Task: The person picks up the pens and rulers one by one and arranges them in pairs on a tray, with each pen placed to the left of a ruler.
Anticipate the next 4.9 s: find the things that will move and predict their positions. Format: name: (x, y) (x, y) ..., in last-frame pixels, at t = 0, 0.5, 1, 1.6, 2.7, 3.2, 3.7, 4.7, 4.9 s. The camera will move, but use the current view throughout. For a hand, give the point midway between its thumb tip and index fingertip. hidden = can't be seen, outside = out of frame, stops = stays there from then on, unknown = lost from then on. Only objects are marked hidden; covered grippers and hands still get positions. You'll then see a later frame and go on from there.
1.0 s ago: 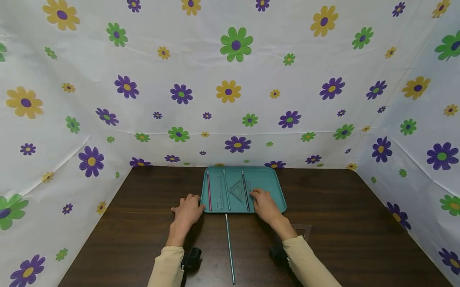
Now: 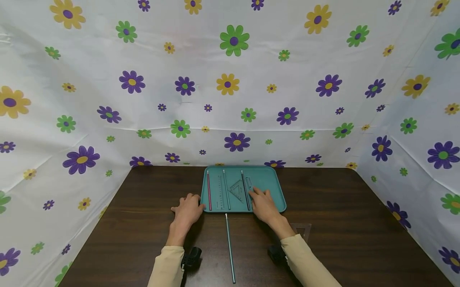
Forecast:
right hand: (254, 197) (252, 197) (248, 200) (242, 206) (227, 224) (226, 232) (225, 236) stops

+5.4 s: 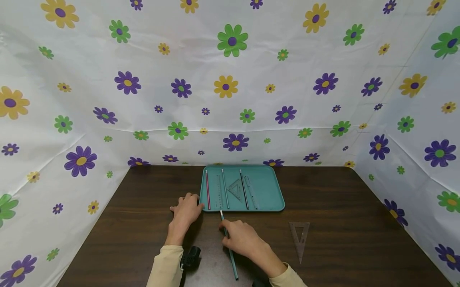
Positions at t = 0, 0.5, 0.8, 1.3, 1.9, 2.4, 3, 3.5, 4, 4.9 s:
teal pencil with white tip: (229, 244) (230, 241) (230, 236) (233, 225) (239, 213) (246, 204) (251, 199) (255, 195) (257, 191) (258, 190)
right hand: (225, 236) (227, 232) (228, 229) (231, 222) (239, 212) (245, 205) (252, 199) (257, 197) (260, 197) (264, 196)

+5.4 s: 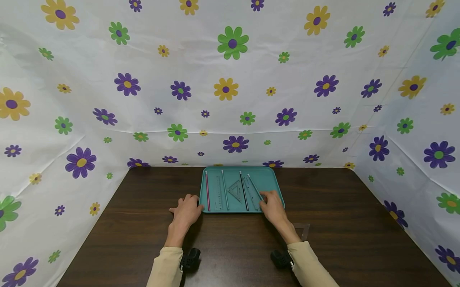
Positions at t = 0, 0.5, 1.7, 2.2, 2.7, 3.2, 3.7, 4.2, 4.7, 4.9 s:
right hand: (264, 198) (264, 199) (265, 199) (266, 199) (268, 199) (272, 203) (281, 204) (288, 210) (292, 218) (293, 221)

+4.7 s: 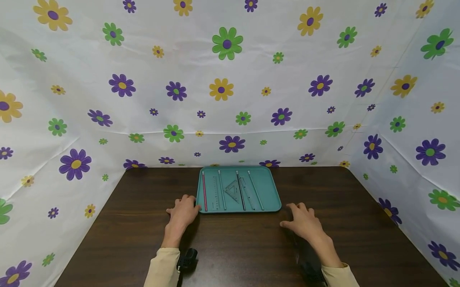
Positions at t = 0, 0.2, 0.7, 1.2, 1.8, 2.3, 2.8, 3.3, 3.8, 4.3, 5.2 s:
clear narrow triangular set square: hidden hidden hidden hidden (292, 225) (292, 225) (292, 224) (292, 220) (289, 215) (283, 207) (272, 197)
right hand: (288, 215) (289, 218) (289, 224) (290, 228) (292, 229) (291, 229) (291, 228) (291, 224) (288, 217) (282, 210) (272, 198)

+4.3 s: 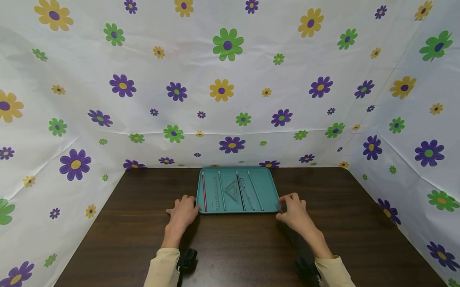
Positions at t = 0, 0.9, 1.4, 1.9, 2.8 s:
clear narrow triangular set square: (283, 207) (272, 197) (268, 194) (265, 190) (263, 190)
right hand: (282, 210) (272, 198) (268, 194) (266, 190) (261, 189)

